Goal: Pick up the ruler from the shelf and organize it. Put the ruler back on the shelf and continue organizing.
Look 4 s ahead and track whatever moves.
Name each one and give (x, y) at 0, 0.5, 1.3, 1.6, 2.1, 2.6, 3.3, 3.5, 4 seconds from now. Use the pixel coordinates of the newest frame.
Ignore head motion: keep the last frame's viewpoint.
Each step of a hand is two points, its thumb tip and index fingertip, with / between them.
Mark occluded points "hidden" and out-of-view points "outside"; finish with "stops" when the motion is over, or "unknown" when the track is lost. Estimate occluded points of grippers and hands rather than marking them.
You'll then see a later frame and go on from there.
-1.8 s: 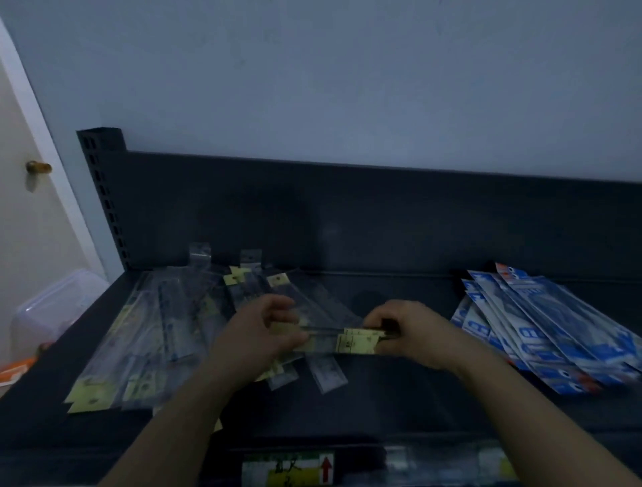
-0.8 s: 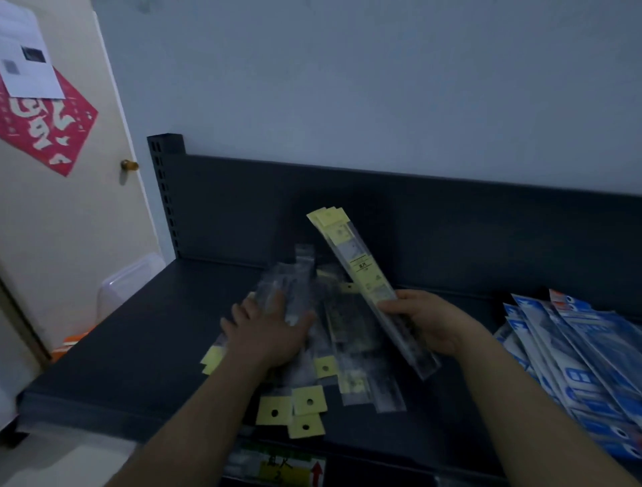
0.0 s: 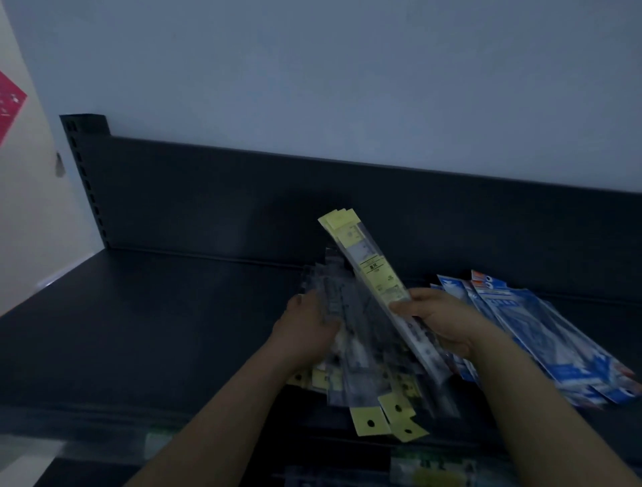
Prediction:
bundle of yellow-tagged rulers: (385, 288) (209, 295) (157, 317) (170, 292) (193, 272) (168, 286) (164, 289) stops
loose pile of packaged rulers: (361, 346) (346, 330) (346, 330) (346, 330) (346, 330) (346, 330) (346, 330) (346, 330) (361, 342)
left hand: (344, 313)/(324, 291) (206, 298)/(206, 279) (111, 327)/(114, 299) (136, 292)/(133, 279) (165, 272)/(172, 249) (131, 312)/(141, 275) (201, 320)/(204, 330) (288, 323)/(289, 328) (362, 346)/(358, 306)
right hand: (391, 307)/(383, 306) (248, 300)/(251, 293) (201, 331)/(207, 302) (209, 295)/(208, 289) (211, 275)/(228, 254) (171, 310)/(208, 275) (298, 322)/(304, 297) (388, 339)/(388, 332) (387, 308)/(413, 321)

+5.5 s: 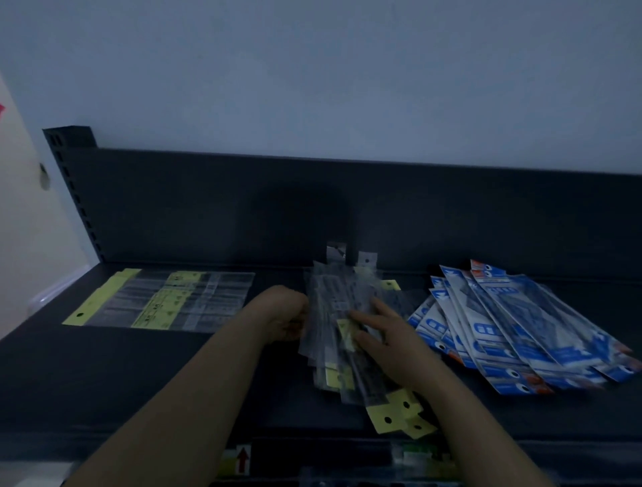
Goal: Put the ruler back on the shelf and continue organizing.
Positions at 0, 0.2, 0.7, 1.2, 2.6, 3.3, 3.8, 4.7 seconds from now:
loose pile of packaged rulers: (349, 331) (352, 330) (352, 330) (346, 331) (354, 331) (368, 333) stops
bundle of yellow-tagged rulers: hidden hidden hidden (297, 327) (299, 346) (290, 336) (300, 317) (313, 317)
yellow-tagged clear ruler: hidden hidden hidden hidden (379, 349) (395, 334) (390, 267) (368, 266)
left hand: (310, 312)/(314, 316) (322, 296)/(326, 301) (327, 285)/(329, 294) (300, 310)/(303, 307) (326, 328)/(331, 333) (301, 314)/(316, 320) (308, 285)/(329, 296) (335, 304)/(349, 291)
right hand: (355, 329)/(346, 306) (359, 325)/(350, 303) (364, 319)/(351, 300) (359, 326)/(348, 305) (375, 331)/(372, 331) (388, 305)/(400, 328) (390, 265)/(387, 258) (380, 279)/(376, 275)

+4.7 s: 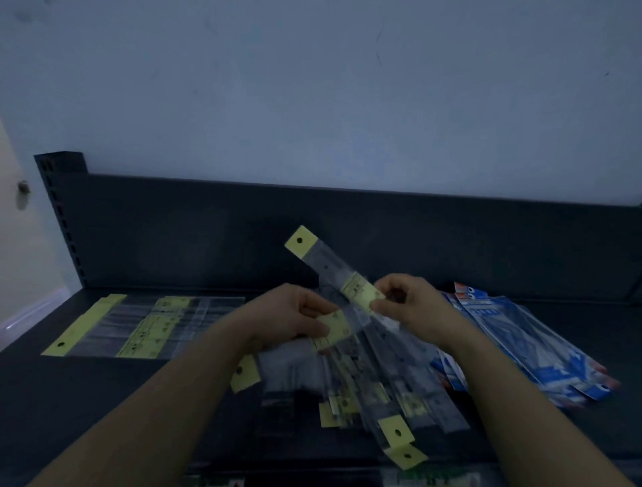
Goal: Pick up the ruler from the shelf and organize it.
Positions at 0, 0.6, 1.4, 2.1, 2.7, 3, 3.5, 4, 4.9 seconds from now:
bundle of yellow-tagged rulers: (306, 343) (296, 313) (303, 373) (301, 391) (300, 347) (338, 305) (306, 318) (269, 353) (310, 363)
yellow-tagged clear ruler: (359, 291) (354, 335) hidden hidden hidden hidden hidden hidden hidden
yellow-tagged clear ruler: hidden hidden hidden (369, 381) (403, 341) (427, 327) hidden hidden hidden
yellow-tagged clear ruler: hidden hidden hidden hidden (367, 390) (367, 390) (367, 390) (376, 367) (329, 360)
left hand: (328, 330)/(341, 317) (305, 317)/(324, 322) (314, 359)/(333, 362) (314, 379)/(329, 381) (346, 368)/(328, 335) (384, 347)/(367, 297) (324, 324)/(333, 347) (291, 342)/(302, 356) (346, 384)/(349, 395)
right hand: (370, 304)/(367, 300) (352, 344)/(350, 357) (362, 374)/(354, 364) (359, 427)/(392, 411) (431, 343)/(455, 378) (454, 283)/(488, 309) (377, 287)/(370, 314) (377, 390)/(390, 397) (377, 343)/(379, 334)

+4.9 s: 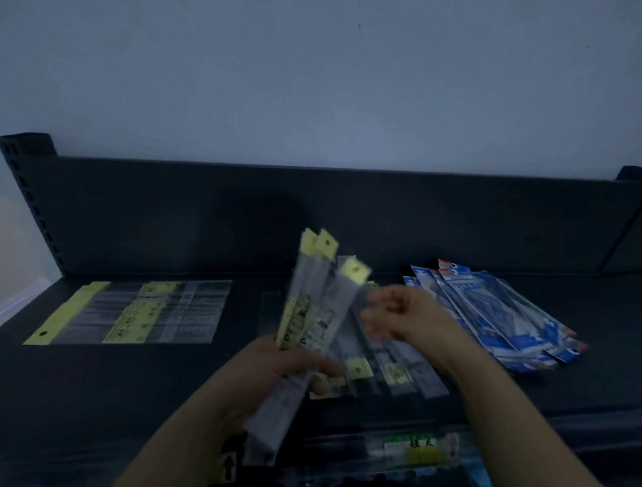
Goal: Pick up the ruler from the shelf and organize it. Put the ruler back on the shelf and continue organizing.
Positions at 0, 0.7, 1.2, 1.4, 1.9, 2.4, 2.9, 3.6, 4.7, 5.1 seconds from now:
bundle of yellow-tagged rulers: (297, 339) (269, 350) (270, 351) (272, 349) (261, 330) (264, 329) (261, 326) (279, 354) (238, 355) (232, 357)
yellow-tagged clear ruler: hidden hidden hidden hidden (324, 322) (324, 321) (346, 299) (341, 346) hidden hidden
yellow-tagged clear ruler: hidden hidden hidden hidden hidden hidden hidden hidden (289, 317) (353, 293)
left hand: (333, 358)/(336, 368) (281, 353)/(296, 348) (281, 353)/(302, 352) (280, 352)/(301, 350) (272, 336)/(290, 332) (274, 334)/(288, 336) (270, 336)/(288, 333) (300, 292)/(328, 344) (255, 358)/(269, 357) (252, 355)/(264, 344)
right hand: (363, 318)/(365, 310) (333, 376)/(343, 369) (344, 360)/(350, 355) (351, 356)/(362, 347) (411, 321)/(415, 321) (323, 328)/(340, 339) (363, 305)/(364, 317) (396, 322)/(390, 323) (292, 360)/(309, 365) (394, 293)/(384, 288)

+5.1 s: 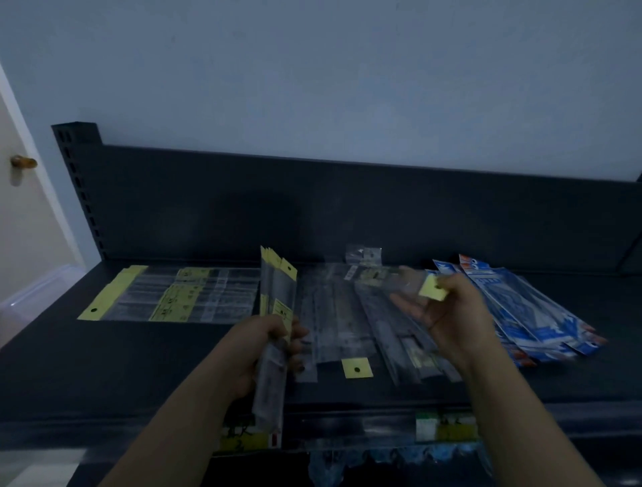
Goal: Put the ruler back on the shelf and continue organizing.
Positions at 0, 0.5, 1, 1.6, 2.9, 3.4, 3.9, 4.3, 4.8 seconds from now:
bundle of yellow-tagged rulers: (274, 336) (304, 356) (275, 354) (277, 352) (233, 301) (149, 340) (173, 344) (179, 330) (164, 343)
yellow-tagged clear ruler: (386, 280) (381, 333) hidden hidden hidden hidden hidden hidden hidden
yellow-tagged clear ruler: (349, 326) (349, 327) (348, 327) (375, 299) hidden hidden hidden hidden hidden
left hand: (292, 334)/(303, 325) (333, 319)/(353, 355) (299, 349)/(311, 345) (297, 347)/(311, 345) (280, 297)/(275, 289) (108, 350)/(102, 331) (102, 351)/(106, 329) (126, 336)/(135, 300) (81, 364)/(105, 314)
right hand: (427, 281)/(417, 277) (436, 270)/(412, 290) (346, 371)/(379, 383) (423, 317)/(419, 322) (282, 337)/(280, 344) (186, 332)/(176, 315) (214, 345)/(205, 325) (195, 331)/(209, 301) (188, 362)/(198, 316)

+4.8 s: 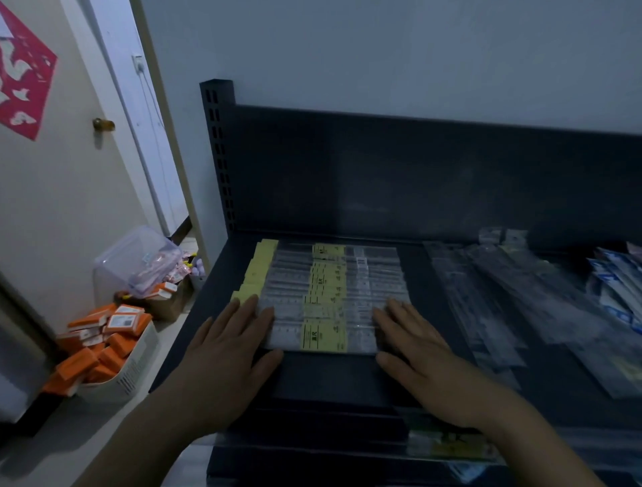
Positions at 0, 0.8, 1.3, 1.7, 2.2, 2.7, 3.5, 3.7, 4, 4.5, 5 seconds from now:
bunch of clear-sleeved rulers: hidden (497, 310) (459, 296) (456, 296) (450, 285) (418, 288) (451, 291) (421, 285) (430, 295) (465, 295) (475, 288)
clear-sleeved ruler: hidden (474, 323) (474, 323) (494, 320) (520, 308) (532, 296) (473, 262) hidden hidden hidden hidden
clear-sleeved ruler: hidden hidden hidden hidden hidden (489, 309) (489, 309) (487, 301) (489, 299) (472, 290) hidden
clear-sleeved ruler: hidden hidden hidden hidden hidden hidden hidden hidden hidden (518, 295) (571, 278)
left hand: (286, 353)/(272, 294) (456, 308)/(445, 301) (446, 284)/(459, 295) (445, 283)/(456, 287) (463, 276)/(472, 280) (438, 266)/(433, 269) (462, 289)/(471, 287) (432, 285)/(433, 279) (439, 289)/(445, 282) (475, 280)/(480, 281) (490, 262)/(491, 275)
right hand: (376, 354)/(371, 304) (492, 316)/(504, 323) (502, 297)/(502, 307) (483, 295)/(489, 290) (494, 293)/(500, 300) (519, 311)/(524, 313) (498, 269)/(508, 262) (469, 301)/(483, 288) (488, 312)/(498, 313) (526, 299)/(545, 295) (594, 284)/(587, 286)

